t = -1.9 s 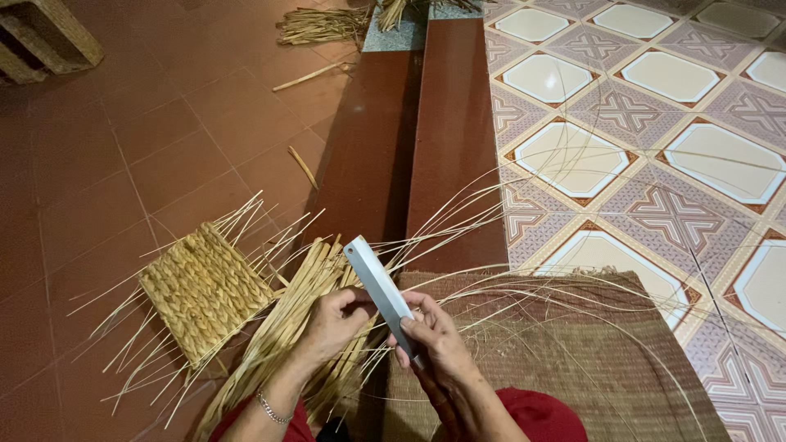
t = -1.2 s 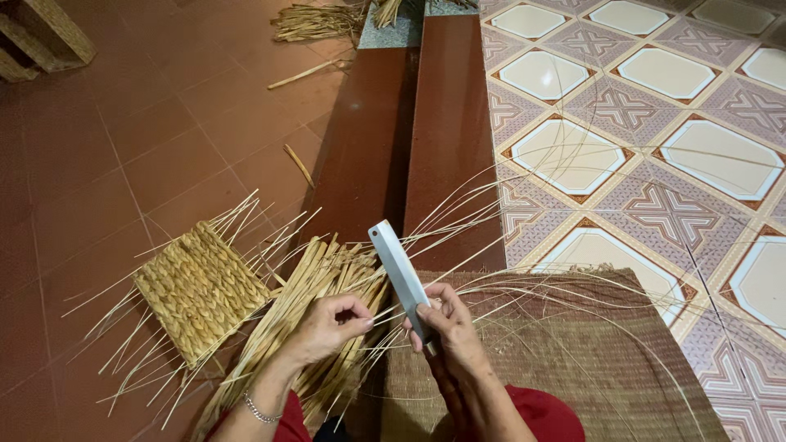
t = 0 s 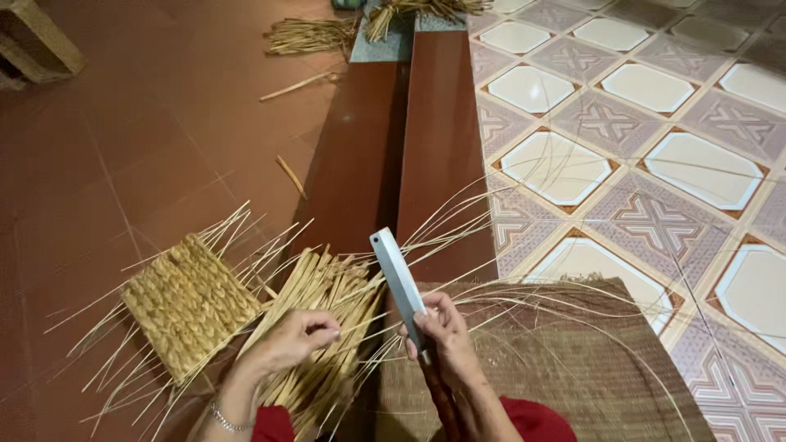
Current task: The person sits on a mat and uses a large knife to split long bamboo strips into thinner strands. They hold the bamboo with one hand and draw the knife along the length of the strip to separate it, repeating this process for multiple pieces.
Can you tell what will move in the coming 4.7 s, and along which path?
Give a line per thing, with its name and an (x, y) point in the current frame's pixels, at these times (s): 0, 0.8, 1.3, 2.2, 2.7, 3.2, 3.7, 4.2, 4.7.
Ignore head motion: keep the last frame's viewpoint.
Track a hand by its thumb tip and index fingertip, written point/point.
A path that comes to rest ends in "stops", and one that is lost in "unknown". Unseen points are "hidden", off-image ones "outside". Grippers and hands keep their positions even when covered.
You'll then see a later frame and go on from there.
large knife with wooden handle: (411, 313) (472, 299) (518, 297) (508, 299) (405, 312) (408, 311) (408, 318) (438, 304) (402, 323)
long thin bamboo strip: (436, 287) (429, 297) (389, 307) (170, 278) (311, 316) (369, 306) (387, 318) (387, 314) (377, 322)
left hand: (335, 336)/(331, 348) (288, 334)/(287, 344) (273, 336)/(273, 341) (207, 268)/(204, 269) (356, 305)/(354, 304) (362, 306)/(362, 302) (373, 326)/(372, 330) (350, 331)/(349, 336) (371, 331)/(368, 337)
right hand: (417, 313)/(417, 303) (476, 294)/(478, 284) (523, 291)/(526, 281) (510, 300)/(500, 284) (413, 322)/(406, 298) (416, 318)/(410, 299) (413, 320)/(408, 305) (444, 309)/(441, 292) (408, 325)/(405, 315)

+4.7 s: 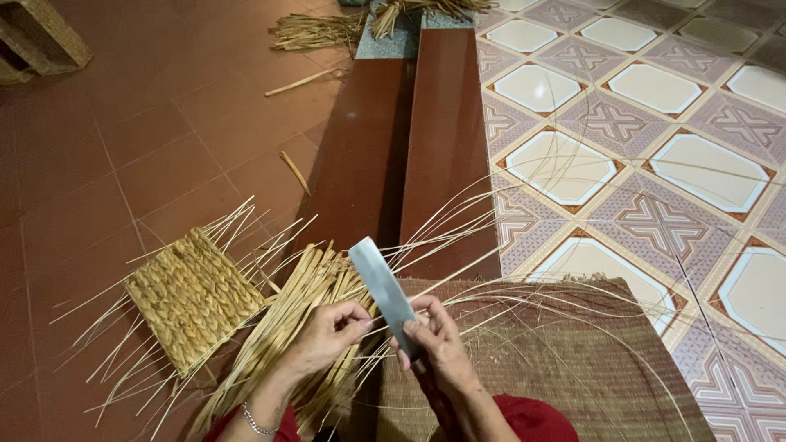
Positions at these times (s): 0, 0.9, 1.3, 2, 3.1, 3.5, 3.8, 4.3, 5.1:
large knife with wooden handle: (400, 318) (479, 291) (529, 288) (496, 290) (589, 297) (586, 289) (581, 293) (549, 273) (468, 289)
long thin bamboo strip: (375, 318) (369, 320) (348, 318) (348, 325) (421, 246) (420, 255) (420, 255) (420, 255) hidden
long thin bamboo strip: hidden hidden hidden hidden (510, 267) (510, 267) (501, 275) (506, 267) (503, 251)
left hand: (368, 326)/(366, 333) (348, 333)/(349, 338) (338, 327)/(340, 331) (336, 332)/(338, 337) (414, 246)/(424, 247) (440, 280)/(442, 282) (423, 326)/(411, 319) (422, 292)/(427, 300) (356, 316)/(364, 315)
right hand: (406, 320)/(403, 311) (484, 293)/(483, 277) (532, 283)/(532, 269) (498, 287)/(491, 272) (601, 288)/(596, 282) (597, 281)/(592, 275) (593, 280)/(590, 276) (550, 268)/(545, 256) (470, 294)/(465, 273)

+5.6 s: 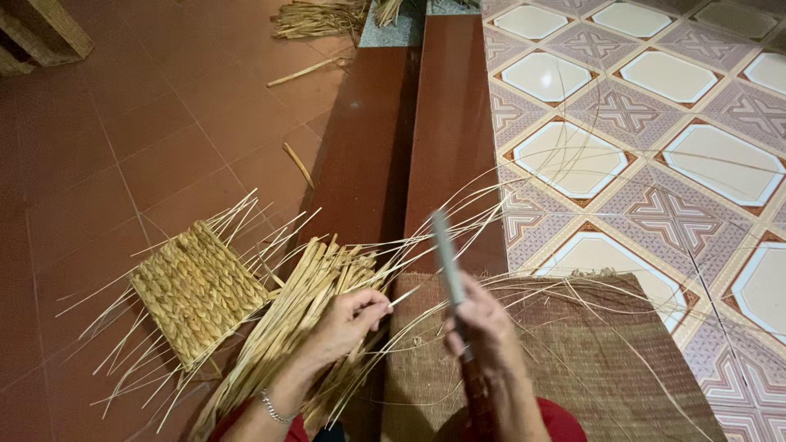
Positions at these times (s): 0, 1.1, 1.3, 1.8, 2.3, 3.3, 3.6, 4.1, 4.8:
large knife with wooden handle: (456, 298) (404, 317) (409, 311) (401, 318) (428, 299) (442, 290) (414, 300) (403, 309) (398, 314)
long thin bamboo strip: (479, 233) (490, 240) (492, 237) (490, 240) (492, 244) (490, 252) (473, 254) (474, 255) (460, 267)
left hand: (384, 310)/(389, 314) (389, 317)/(395, 319) (389, 317)/(397, 318) (388, 318)/(392, 320) (379, 326)/(381, 328) (311, 335)/(315, 338) (351, 335)/(355, 309) (367, 326)/(368, 330) (375, 317)/(379, 319)
right hand: (459, 302)/(446, 272) (414, 320)/(410, 310) (421, 317)/(416, 305) (409, 321)/(406, 313) (437, 303)/(433, 295) (448, 293)/(446, 283) (420, 303)/(421, 292) (411, 311)/(408, 299) (405, 316)/(403, 303)

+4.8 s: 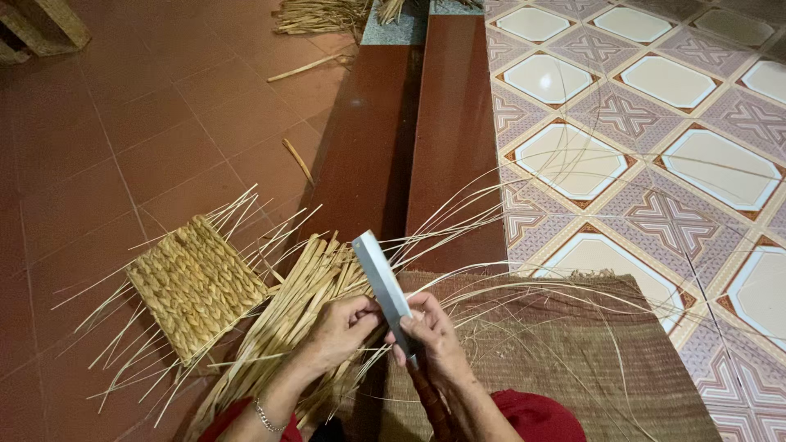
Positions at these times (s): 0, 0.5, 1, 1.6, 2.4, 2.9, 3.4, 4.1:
large knife with wooden handle: (397, 316) (437, 297) (417, 305) (428, 304) (512, 303) (675, 351) outside outside
long thin bamboo strip: (461, 270) (467, 277) (456, 283) (443, 281) (363, 136) (373, 198) (397, 310) (431, 284)
left hand: (374, 319)/(377, 321) (345, 317)/(348, 321) (361, 308)/(368, 309) (361, 294)/(368, 288) (259, 224)/(267, 222) (231, 213)/(238, 213) (169, 259)/(167, 256) (401, 295)/(400, 283)
right hand: (404, 318)/(402, 305) (442, 297)/(441, 283) (422, 309)/(417, 294) (434, 307)/(426, 289) (513, 298)/(511, 274) (682, 342)/(689, 324) outside (742, 437)/(758, 415)

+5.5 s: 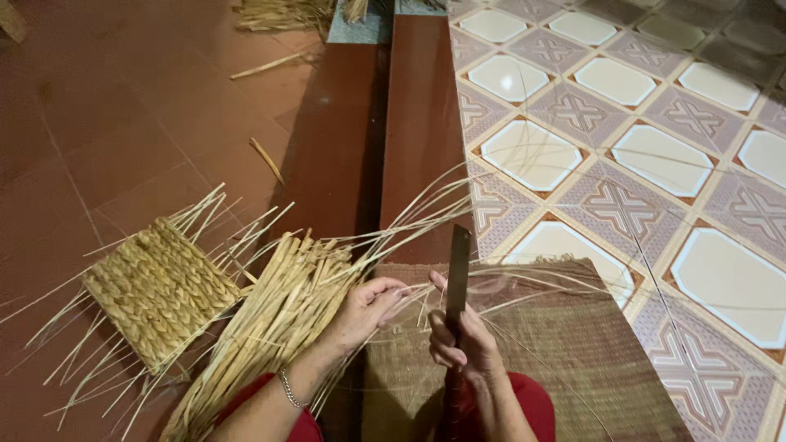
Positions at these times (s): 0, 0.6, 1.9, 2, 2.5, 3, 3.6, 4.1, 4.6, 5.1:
large knife with wooden handle: (454, 313) (439, 313) (566, 313) (577, 318) (613, 385) (513, 329) (474, 319) (468, 328) (442, 325) (493, 317)
long thin bamboo strip: (426, 286) (416, 291) (460, 281) (464, 297) (433, 245) (454, 279) (447, 288) (423, 295) (421, 300) (439, 279)
left hand: (396, 296)/(407, 294) (387, 293)/(396, 301) (357, 288)/(360, 301) (361, 288)/(361, 301) (343, 273)/(352, 280) (364, 291)/(370, 302) (430, 325)/(434, 310) (400, 291)/(409, 292) (403, 296)/(406, 306) (399, 289)/(404, 290)
right hand: (469, 314)/(436, 278) (447, 314)/(424, 278) (565, 293)/(577, 269) (573, 304)/(598, 281) (610, 362)/(610, 343) (536, 311)/(496, 277) (484, 309)/(463, 272) (479, 327)/(439, 286) (431, 316)/(439, 267) (522, 312)/(487, 264)

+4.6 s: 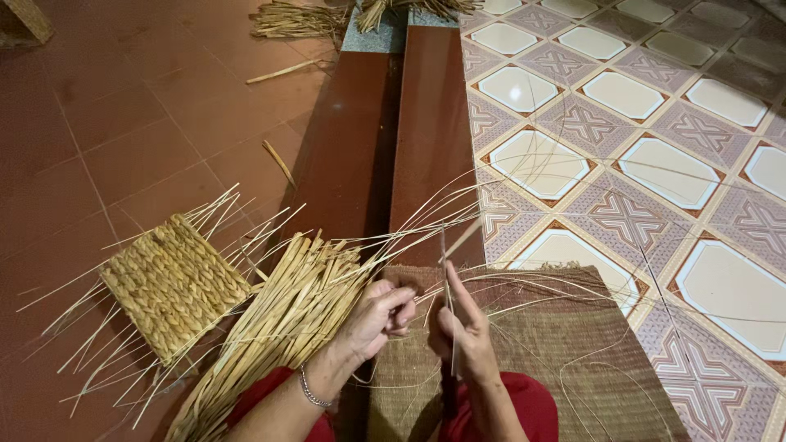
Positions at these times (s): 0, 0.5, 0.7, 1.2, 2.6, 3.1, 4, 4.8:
large knife with wooden handle: (451, 317) (500, 309) (448, 320) (434, 310) (611, 278) (456, 305) (434, 321) (575, 187)
long thin bamboo strip: (430, 293) (448, 273) (427, 292) (417, 303) (397, 260) (364, 249) (380, 192) (442, 208)
left hand: (412, 289)/(416, 299) (409, 283)/(414, 284) (404, 289)/(415, 285) (404, 293)/(412, 297) (294, 287)/(297, 286) (345, 267)/(353, 260) (371, 281)/(380, 283) (312, 283)/(313, 294)
right hand: (440, 308)/(448, 262) (528, 304)/(495, 260) (442, 323)/(445, 264) (433, 312)/(438, 269) (640, 260)/(619, 256) (469, 297)/(444, 266) (438, 302)/(412, 279) (572, 136)/(560, 132)

